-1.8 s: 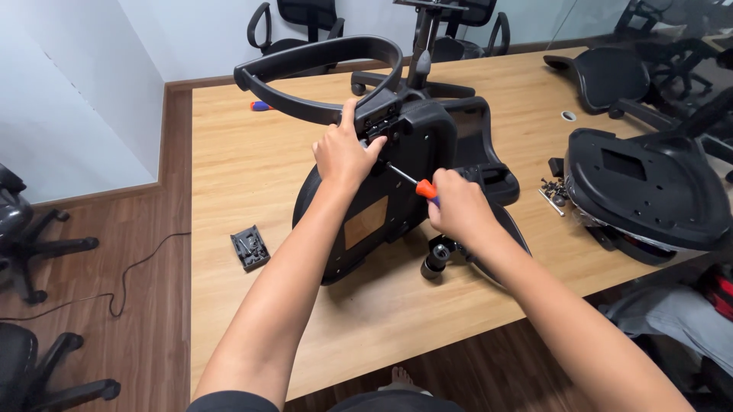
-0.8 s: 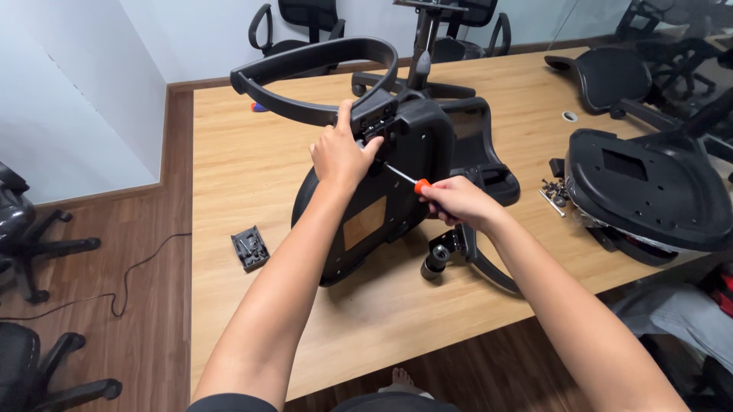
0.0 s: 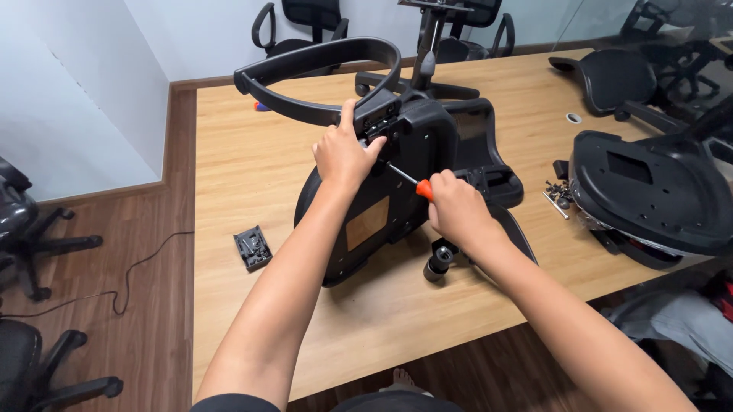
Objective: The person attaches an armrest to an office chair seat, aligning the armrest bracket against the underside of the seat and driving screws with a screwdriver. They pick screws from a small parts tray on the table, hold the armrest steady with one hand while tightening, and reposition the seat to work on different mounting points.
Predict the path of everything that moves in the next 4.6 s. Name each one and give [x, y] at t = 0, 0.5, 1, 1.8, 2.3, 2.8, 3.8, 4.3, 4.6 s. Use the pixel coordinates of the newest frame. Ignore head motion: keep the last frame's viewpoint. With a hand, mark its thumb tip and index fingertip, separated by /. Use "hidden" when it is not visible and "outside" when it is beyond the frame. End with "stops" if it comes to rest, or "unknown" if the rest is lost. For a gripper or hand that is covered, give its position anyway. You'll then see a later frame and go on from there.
right hand: [435, 201]/[437, 190] [422, 204]/[434, 185] [425, 188]/[424, 197] [432, 200]/[437, 181] [424, 197]/[424, 199] [427, 192]/[423, 204] [431, 198]/[440, 189] [430, 199]/[437, 190] [429, 193]/[428, 199]

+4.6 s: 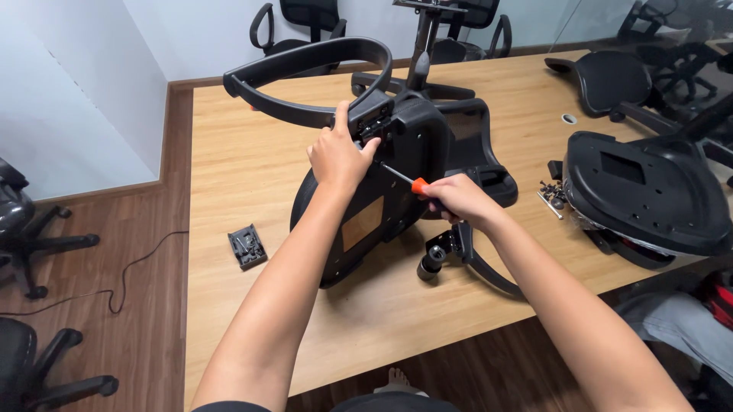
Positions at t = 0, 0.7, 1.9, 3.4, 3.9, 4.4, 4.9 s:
orange and blue screwdriver: [417, 184] [416, 184] [417, 181] [416, 182] [435, 158] [424, 154] [424, 153]
right hand: [422, 194]/[422, 200] [418, 199]/[425, 190] [418, 189]/[425, 196] [417, 191]/[430, 188] [434, 169]/[444, 165] [427, 166]/[434, 156] [424, 166]/[439, 161]

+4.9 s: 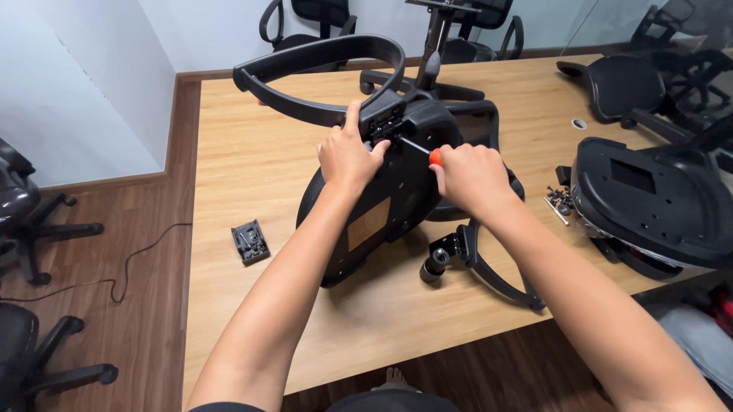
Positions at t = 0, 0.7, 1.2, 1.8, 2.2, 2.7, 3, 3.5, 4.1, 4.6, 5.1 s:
orange and blue screwdriver: [433, 154] [418, 170] [412, 168] [419, 169] [430, 187] [423, 179] [424, 179] [427, 181] [435, 184] [461, 143] [446, 116]
black chair seat with wooden square: [381, 198] [383, 200] [381, 200] [380, 200] [384, 197] [381, 197] [381, 198] [382, 198] [384, 198] [381, 192] [384, 179]
black loop armrest with bracket: [324, 80] [325, 82] [324, 82] [322, 82] [321, 82] [320, 81] [322, 80] [323, 79] [325, 78] [335, 80] [352, 72]
left hand: [387, 147]/[355, 101] [376, 125]/[360, 100] [376, 124]/[360, 100] [377, 123]/[358, 99] [374, 122]/[355, 99] [375, 122]/[356, 98] [377, 122]/[359, 98] [377, 121]/[358, 97] [376, 122]/[357, 96] [363, 119]/[344, 95] [374, 147]/[344, 82]
right hand: [433, 168]/[448, 163] [422, 184]/[430, 172] [418, 181]/[425, 166] [418, 181]/[427, 177] [431, 198]/[441, 190] [427, 192]/[431, 174] [426, 192]/[436, 182] [427, 193]/[436, 187] [433, 197]/[444, 193] [451, 153]/[463, 150] [433, 134]/[447, 121]

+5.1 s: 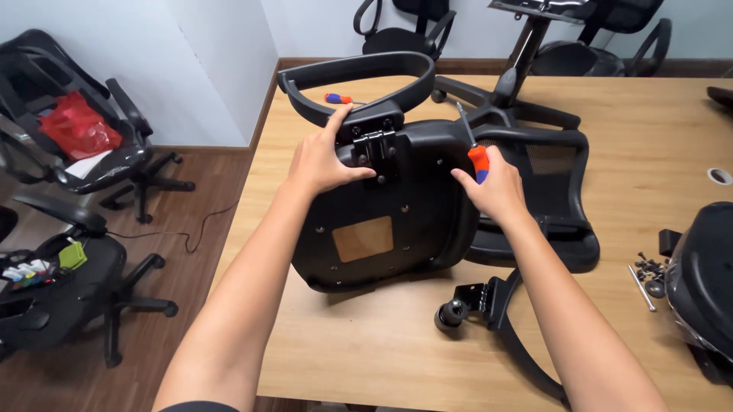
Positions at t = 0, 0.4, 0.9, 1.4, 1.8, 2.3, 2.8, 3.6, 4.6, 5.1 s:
orange and blue screwdriver: [476, 153] [459, 153] [430, 135] [418, 141] [421, 163] [436, 243] [438, 271] [399, 254] [404, 199] [405, 191]
black chair seat with wooden square: [380, 212] [368, 195] [356, 188] [351, 190] [361, 192] [361, 200] [372, 209] [369, 206] [356, 206] [364, 202]
black loop armrest with bracket: [360, 92] [340, 85] [339, 105] [338, 110] [347, 111] [357, 117] [368, 125] [358, 118] [336, 121] [345, 116]
left hand: [371, 176]/[351, 101] [351, 146]/[332, 87] [340, 134]/[331, 106] [339, 135]/[331, 107] [338, 157]/[329, 124] [421, 283]/[420, 267] [435, 267]/[437, 269] [322, 259]/[297, 270] [301, 210]/[296, 225] [318, 188]/[301, 204]
right hand: [454, 172]/[479, 159] [440, 164]/[458, 156] [417, 143]/[434, 139] [412, 147]/[426, 145] [417, 170]/[429, 162] [430, 252]/[440, 247] [434, 287]/[438, 270] [393, 264]/[398, 256] [397, 204]/[407, 201] [400, 196]/[406, 192]

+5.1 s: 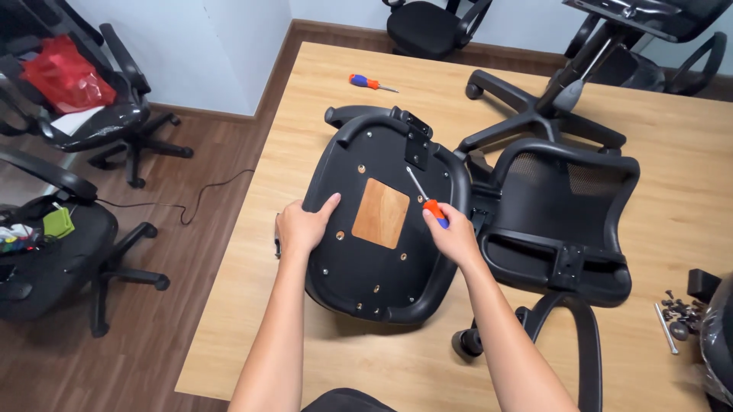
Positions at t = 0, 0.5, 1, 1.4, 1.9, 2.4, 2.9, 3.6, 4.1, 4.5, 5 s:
orange and blue screwdriver: [431, 206] [450, 201] [473, 187] [415, 145] [373, 137] [367, 118] [354, 108] [344, 105] [346, 99] [342, 96] [361, 112]
black chair seat with wooden square: [386, 215] [394, 206] [404, 209] [406, 213] [387, 204] [378, 191] [368, 185] [369, 174] [370, 176] [373, 179] [375, 187]
black loop armrest with bracket: [376, 117] [393, 94] [413, 92] [408, 86] [406, 79] [445, 89] [451, 92] [448, 82] [446, 82] [458, 88] [481, 115]
left hand: [338, 197]/[316, 209] [396, 171]/[357, 174] [422, 171]/[386, 169] [398, 205]/[366, 159] [337, 199]/[335, 164] [316, 162]/[332, 134] [302, 158]/[322, 117] [288, 235]/[272, 202] [295, 252]/[271, 223] [288, 258]/[264, 225] [297, 197]/[266, 157]
right hand: [425, 212]/[431, 206] [445, 207]/[448, 199] [468, 195]/[471, 185] [415, 188]/[403, 136] [369, 172]/[368, 125] [349, 149]/[369, 119] [333, 138]/[359, 107] [323, 136]/[350, 94] [332, 130]/[357, 100] [325, 133]/[359, 111] [345, 143]/[371, 113]

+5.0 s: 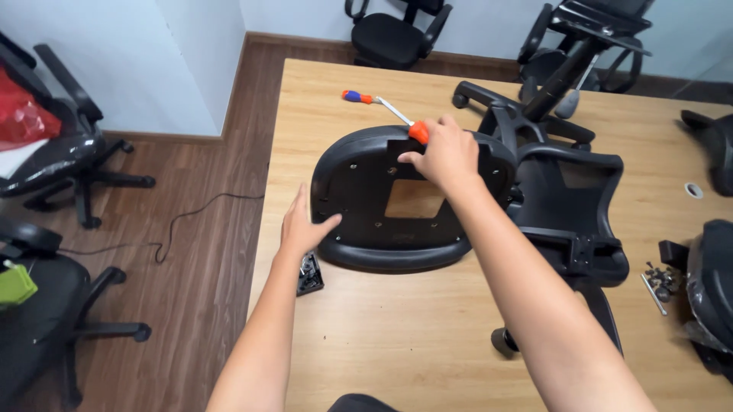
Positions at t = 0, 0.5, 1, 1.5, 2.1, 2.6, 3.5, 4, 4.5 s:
orange and blue screwdriver: [417, 129] [429, 143] [434, 155] [447, 160] [507, 188] [583, 269] [559, 311] [604, 299] [604, 265]
black chair seat with wooden square: [408, 200] [412, 207] [415, 204] [419, 201] [426, 201] stops
black loop armrest with bracket: [499, 124] [506, 137] [506, 136] [508, 131] [516, 136] [513, 142] stops
black loop armrest with bracket: [596, 315] [596, 315] [596, 315] [596, 315] [596, 315] [596, 315] [594, 338] [651, 316] [631, 246]
left hand: [338, 219]/[299, 182] [336, 195]/[318, 176] [340, 194]/[323, 178] [377, 163]/[353, 129] [446, 161]/[439, 136] [564, 276]/[555, 268] [557, 306]/[548, 296] [583, 329]/[588, 288] [595, 255]/[571, 248]
right hand: [401, 162]/[426, 130] [412, 172]/[436, 142] [425, 168]/[443, 133] [435, 168]/[452, 142] [495, 192]/[509, 173] [574, 272]/[581, 261] [541, 321]/[543, 323] [584, 316]/[585, 307] [588, 304]/[587, 286]

